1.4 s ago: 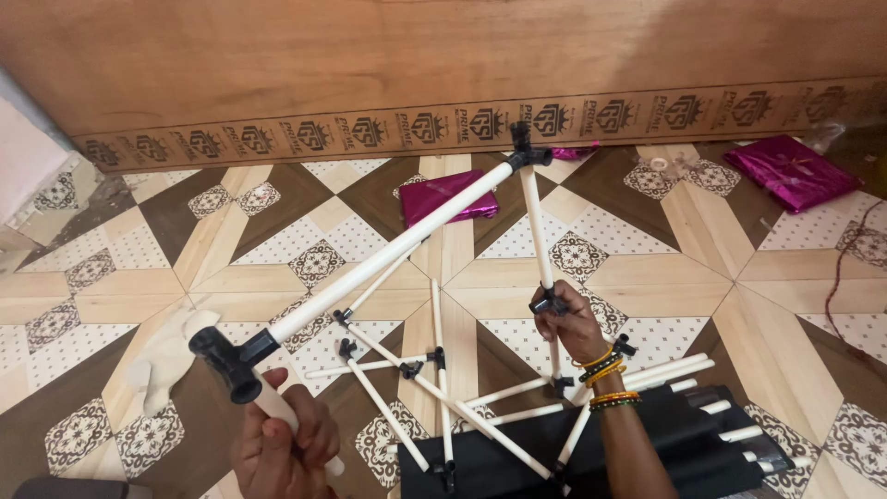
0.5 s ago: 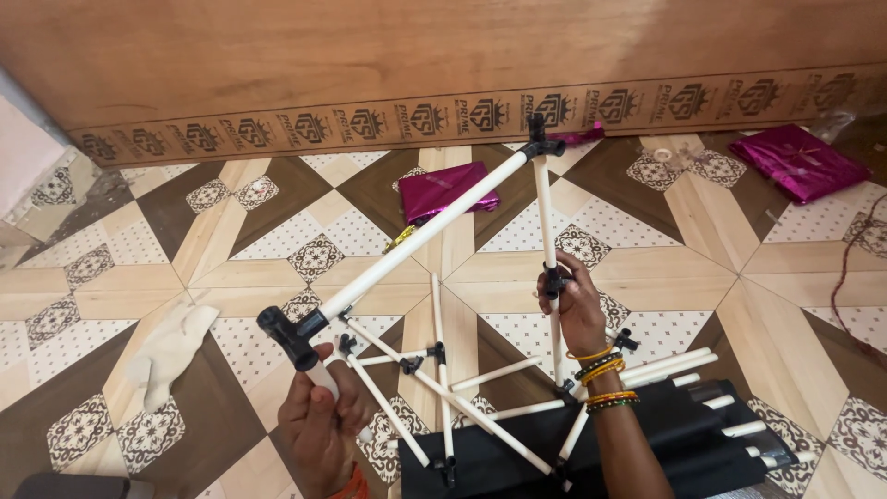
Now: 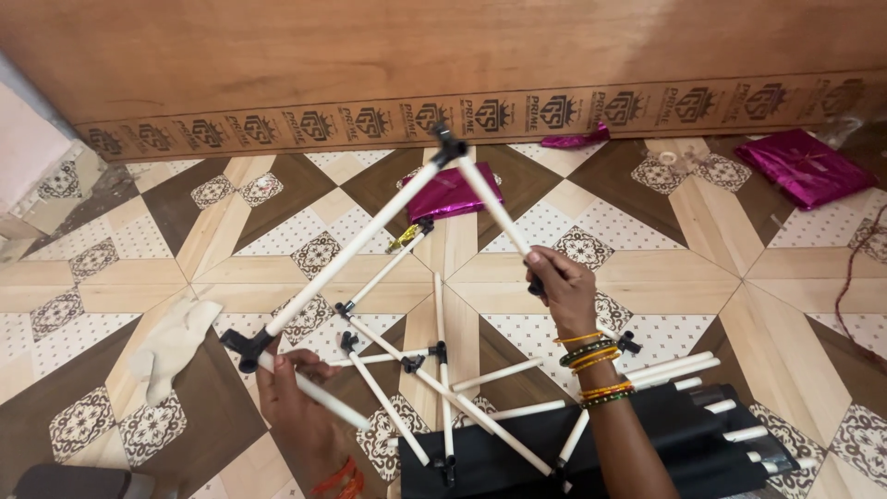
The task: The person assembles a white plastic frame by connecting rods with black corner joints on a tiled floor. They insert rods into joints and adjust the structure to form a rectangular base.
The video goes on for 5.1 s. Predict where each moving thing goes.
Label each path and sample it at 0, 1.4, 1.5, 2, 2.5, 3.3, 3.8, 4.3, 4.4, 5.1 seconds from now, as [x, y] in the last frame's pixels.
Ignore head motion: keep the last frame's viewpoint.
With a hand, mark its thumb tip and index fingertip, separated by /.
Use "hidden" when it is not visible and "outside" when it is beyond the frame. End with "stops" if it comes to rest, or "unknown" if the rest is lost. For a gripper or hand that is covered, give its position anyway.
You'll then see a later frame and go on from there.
white four-rod frame section with black joints: [449, 150] [436, 296] [433, 295] [419, 292] [447, 257] [456, 251] [458, 247] stops
white three-rod frame section with black joints: [578, 428] [578, 428] [578, 428] [578, 428] [578, 428] [595, 392] [592, 406] [596, 402] stops
left hand: [277, 361]/[287, 341] [499, 328]/[508, 324] [500, 328]/[507, 324] [497, 321]/[503, 316] [461, 289]/[449, 269] [420, 361]/[429, 362] [426, 359]/[423, 350] [423, 354]/[429, 345] [422, 353]/[428, 344] [421, 348]/[424, 337]
right hand: [534, 256]/[526, 254] [523, 328]/[533, 343] [526, 322]/[528, 335] [524, 307]/[530, 335] [529, 263]/[537, 284] [479, 397]/[478, 402] [473, 386]/[473, 383] [479, 388]/[474, 368] stops

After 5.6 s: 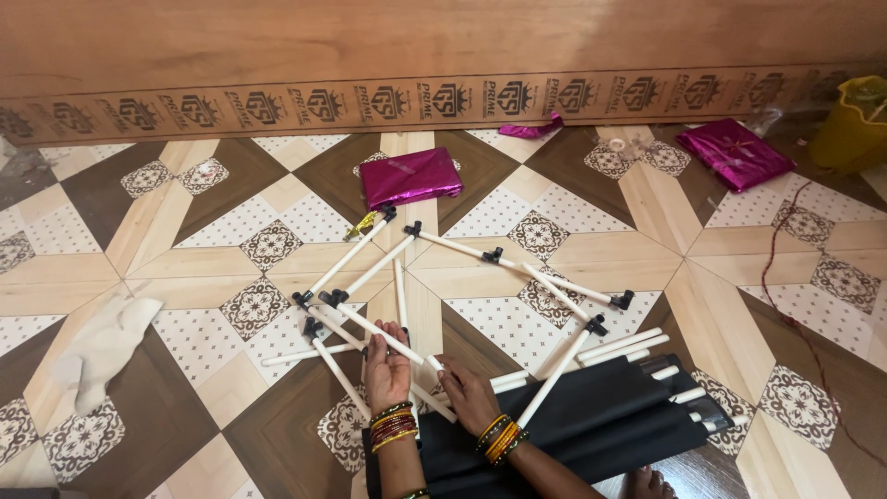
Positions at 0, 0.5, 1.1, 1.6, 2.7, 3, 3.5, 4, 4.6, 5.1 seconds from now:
single white rod with black end joint: [345, 384] [345, 384] [345, 384] [345, 384] [345, 384] [345, 384] [345, 384] [345, 384] [351, 387] [334, 359]
left hand: [378, 337]/[379, 325] [380, 334]/[385, 322] [380, 334]/[384, 322] [369, 348]/[372, 338] [372, 360]/[382, 358] [381, 368]/[376, 363] [418, 328]/[397, 317] [418, 335]/[379, 324] [341, 377]/[333, 383] [336, 353]/[339, 350]
right hand: [441, 375]/[437, 356] [443, 374]/[438, 357] [441, 376]/[436, 360] [450, 380]/[448, 374] [433, 384]/[420, 359] [438, 381]/[434, 350] [414, 405]/[417, 362] [424, 394]/[424, 368] [433, 385]/[426, 363] [442, 365]/[444, 362]

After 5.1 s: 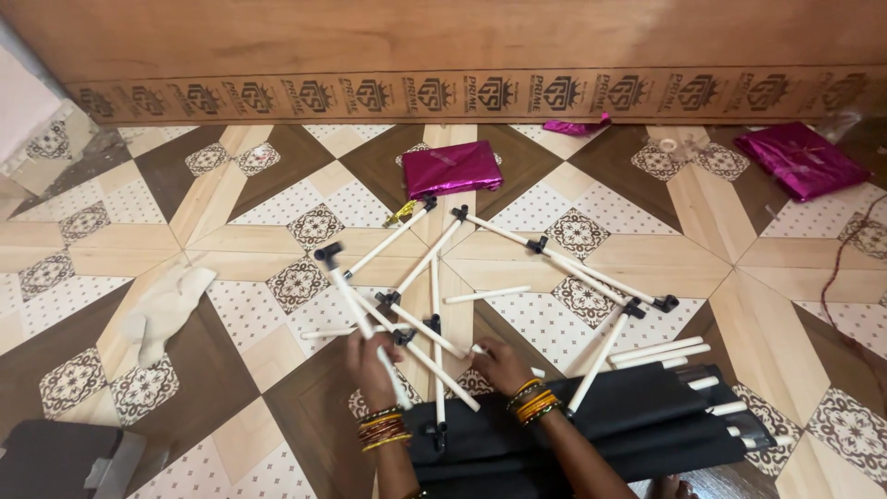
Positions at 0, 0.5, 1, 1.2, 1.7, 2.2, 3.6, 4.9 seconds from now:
white three-rod frame section with black joints: [599, 362] [620, 351] [618, 352] [618, 353] [626, 350] [629, 352] [618, 348] [626, 360]
single white rod with black end joint: [371, 338] [485, 384] [515, 413] [513, 420] [536, 426] [501, 423] [429, 453] [448, 405]
left hand: [374, 333]/[377, 331] [446, 309]/[455, 304] [481, 341]/[478, 334] [487, 350]/[479, 343] [500, 352]/[494, 341] [482, 335]/[488, 332] [486, 355]/[484, 336] [492, 347]/[492, 358]
right hand: [474, 355]/[477, 352] [494, 342]/[489, 345] [497, 343]/[491, 351] [499, 341]/[490, 336] [509, 340]/[498, 329] [511, 344]/[498, 332] [501, 354]/[491, 345] [504, 357]/[506, 371]

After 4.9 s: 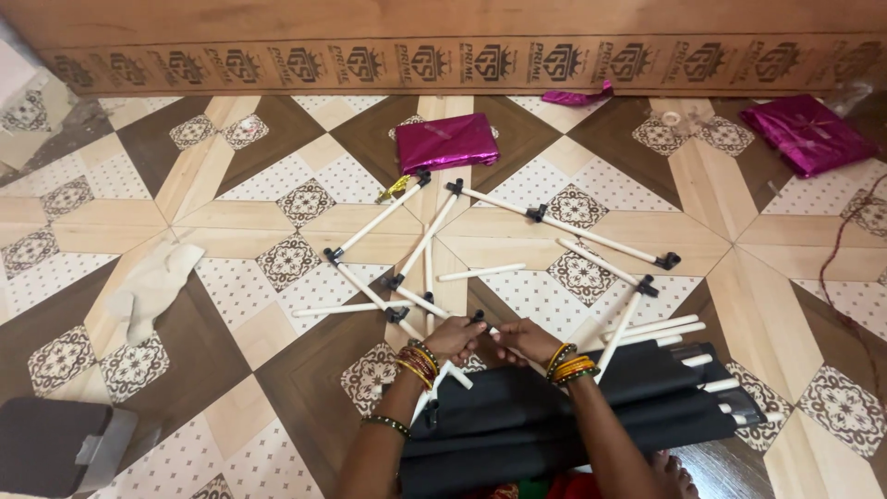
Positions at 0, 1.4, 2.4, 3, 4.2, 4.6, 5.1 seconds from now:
white three-rod frame section with black joints: [617, 337] [607, 329] [599, 339] [598, 332] [606, 324] stops
single white rod with black end joint: [435, 384] [459, 330] [451, 330] [427, 300] [468, 364] [487, 339] [511, 334]
left hand: [483, 325]/[483, 336] [476, 321]/[466, 334] [466, 322]/[455, 330] [443, 288]/[436, 290] [397, 307]/[410, 309] [438, 299]/[444, 285] [440, 301]/[423, 308]
right hand: [495, 335]/[497, 348] [489, 338]/[483, 330] [476, 341]/[475, 331] [472, 339]/[472, 330] [492, 337]/[490, 328] [473, 337]/[464, 324] [505, 314]/[490, 332]

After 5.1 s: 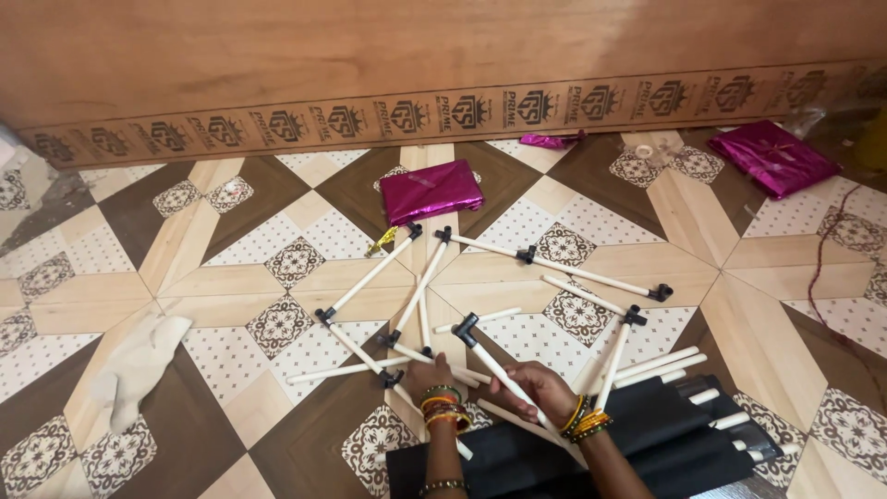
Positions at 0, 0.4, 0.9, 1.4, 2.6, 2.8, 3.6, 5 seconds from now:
white four-rod frame section with black joints: [443, 236] [442, 235] [442, 241] [443, 240] [435, 251] stops
single white rod with black end joint: [518, 392] [544, 390] [555, 390] [554, 406] [527, 357] [542, 367] [548, 388] [561, 390]
left hand: [440, 355]/[424, 364] [426, 327]/[430, 330] [429, 326]/[421, 309] [429, 326]/[422, 309] [430, 377]/[417, 367] [432, 377]/[425, 366] [454, 374]/[435, 362] [459, 370]/[457, 359]
right hand: [510, 371]/[497, 392] [521, 357]/[511, 372] [532, 358]/[519, 362] [527, 354]/[514, 370] [479, 346]/[471, 322] [486, 363]/[474, 343] [487, 387]/[478, 371] [489, 388]/[477, 372]

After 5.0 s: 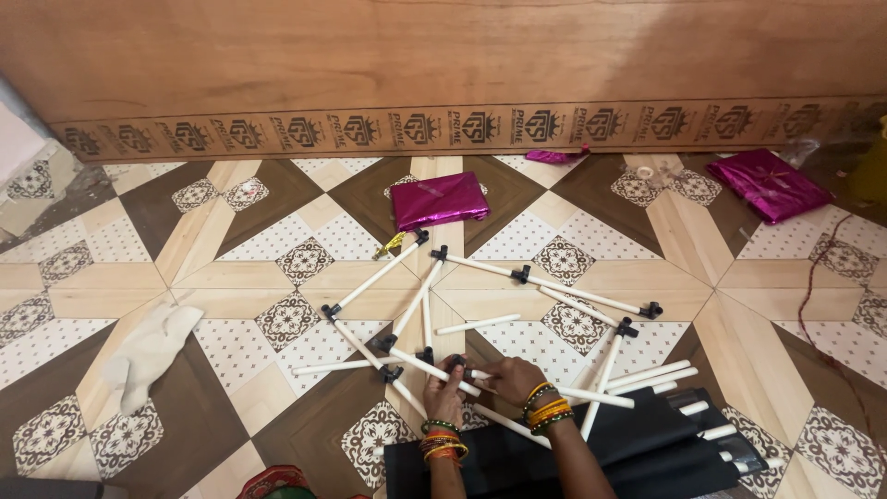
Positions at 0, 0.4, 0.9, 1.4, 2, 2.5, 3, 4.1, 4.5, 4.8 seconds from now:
single white rod with black end joint: [553, 388] [559, 384] [559, 376] [559, 383] [556, 408] [566, 396] [524, 407] [538, 414] [528, 404] [519, 406]
left hand: [456, 366]/[455, 356] [469, 374]/[460, 357] [467, 369]/[460, 356] [469, 369]/[463, 353] [465, 365]/[461, 355] [453, 362]/[456, 357] [458, 364]/[460, 360] [455, 368]/[447, 366] stops
right hand: [484, 383]/[474, 368] [492, 383]/[484, 373] [496, 374]/[486, 361] [500, 377]/[489, 366] [487, 390]/[493, 389] [503, 370]/[514, 370] [464, 374]/[464, 363] [484, 392]/[492, 389] [478, 385]/[484, 384] [471, 390]/[477, 388]

